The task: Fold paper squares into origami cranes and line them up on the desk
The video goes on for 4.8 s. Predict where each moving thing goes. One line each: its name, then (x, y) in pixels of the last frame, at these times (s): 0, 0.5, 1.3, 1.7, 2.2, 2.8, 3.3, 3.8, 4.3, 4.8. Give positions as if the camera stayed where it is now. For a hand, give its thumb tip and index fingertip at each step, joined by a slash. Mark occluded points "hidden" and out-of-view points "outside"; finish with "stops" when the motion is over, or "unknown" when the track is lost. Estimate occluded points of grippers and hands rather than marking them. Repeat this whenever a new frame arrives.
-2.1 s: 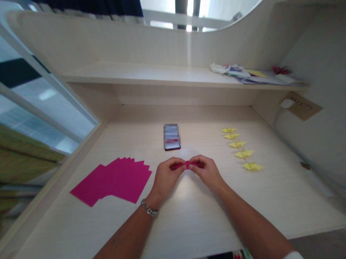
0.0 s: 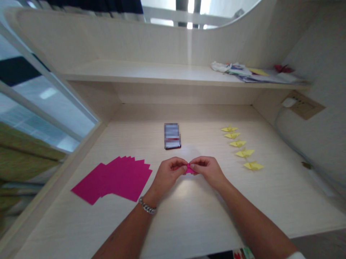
pink folded paper crane: (189, 170) (188, 170) (189, 171) (186, 162) (189, 160) (189, 169) stops
left hand: (188, 168)/(189, 166) (188, 167)/(186, 164) (188, 168)/(187, 161) (182, 161)/(180, 156) (185, 163)/(186, 158) (189, 167)/(189, 166) (186, 171)/(189, 168) (189, 169)/(189, 168) (188, 168)/(188, 166) (188, 167)/(186, 164)
right hand: (190, 167)/(190, 165) (189, 168)/(191, 164) (190, 170)/(192, 163) (198, 158)/(195, 155) (192, 160)/(189, 159) (190, 168)/(189, 166) (191, 171)/(189, 167) (191, 168)/(189, 168) (191, 167)/(189, 166) (191, 167)/(188, 164)

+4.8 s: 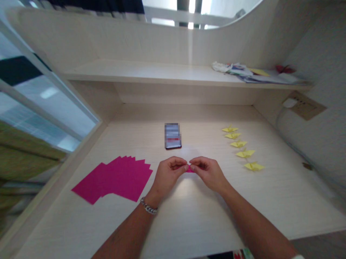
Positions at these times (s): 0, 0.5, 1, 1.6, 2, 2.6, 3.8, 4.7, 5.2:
pink folded paper crane: (189, 169) (189, 171) (187, 171) (187, 160) stops
right hand: (191, 167)/(189, 164) (192, 168)/(190, 171) (193, 169)/(191, 172) (191, 163)/(190, 164) (192, 163)/(191, 162) (190, 163)/(190, 164) stops

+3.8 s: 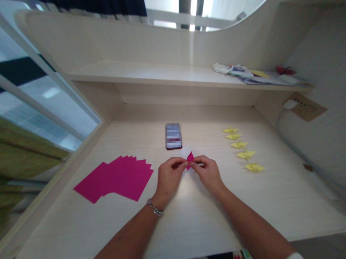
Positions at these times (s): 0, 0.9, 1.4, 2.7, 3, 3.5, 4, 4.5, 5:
pink folded paper crane: (190, 160) (188, 161) (189, 159) (191, 159) (191, 158) (188, 164) (188, 166) (189, 167) (191, 171)

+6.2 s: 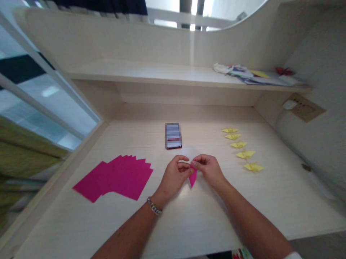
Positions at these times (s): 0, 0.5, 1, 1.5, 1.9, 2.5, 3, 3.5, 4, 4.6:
pink folded paper crane: (192, 175) (192, 174) (192, 165) (188, 168) (186, 168) (191, 159) (189, 161) (189, 165) stops
left hand: (194, 171)/(188, 161) (194, 169)/(188, 161) (192, 167)/(188, 161) (188, 165)/(183, 154) (182, 157)/(180, 150) (189, 164)/(187, 160) (189, 164)/(187, 162) (190, 167)/(189, 165) stops
right hand: (192, 163)/(193, 165) (191, 167)/(192, 158) (194, 159)/(195, 156) (188, 166)/(189, 168) (188, 167)/(188, 169) (192, 160)/(192, 158) (190, 163)/(192, 160) (191, 168)/(190, 164) stops

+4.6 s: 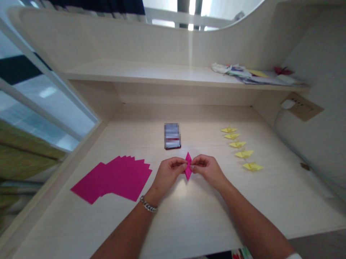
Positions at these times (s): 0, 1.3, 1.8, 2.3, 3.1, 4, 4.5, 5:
pink folded paper crane: (188, 166) (187, 165) (189, 160) (189, 165) (188, 171) (187, 173) (188, 165) (188, 165)
left hand: (188, 166)/(189, 164) (189, 165)/(180, 159) (187, 162)/(185, 157) (188, 166)/(190, 165) (187, 167)/(188, 166) (188, 167)/(186, 164) (190, 168)/(190, 171) (187, 164)/(188, 166)
right hand: (191, 169)/(192, 165) (188, 165)/(194, 162) (189, 163)/(186, 161) (190, 166)/(188, 164) (191, 168)/(190, 164) (190, 169)/(191, 166) (191, 164)/(190, 159) (189, 162)/(188, 165)

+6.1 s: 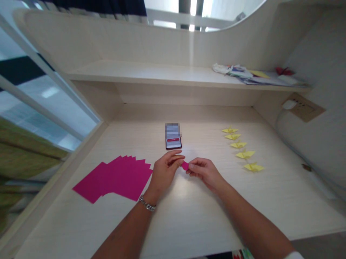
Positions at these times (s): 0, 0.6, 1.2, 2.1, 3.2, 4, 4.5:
pink folded paper crane: (185, 166) (188, 159) (188, 162) (192, 171) (189, 167) stops
left hand: (183, 160)/(181, 152) (188, 164)/(188, 161) (190, 164)/(189, 159) (192, 168)/(192, 170) (190, 164)/(190, 166) (188, 162)/(189, 165) (190, 164)/(190, 168)
right hand: (189, 167)/(188, 167) (190, 166)/(189, 163) (190, 163)/(189, 163) (191, 164)/(191, 165) (191, 165)/(190, 160) (191, 169)/(189, 159) (190, 167)/(189, 162)

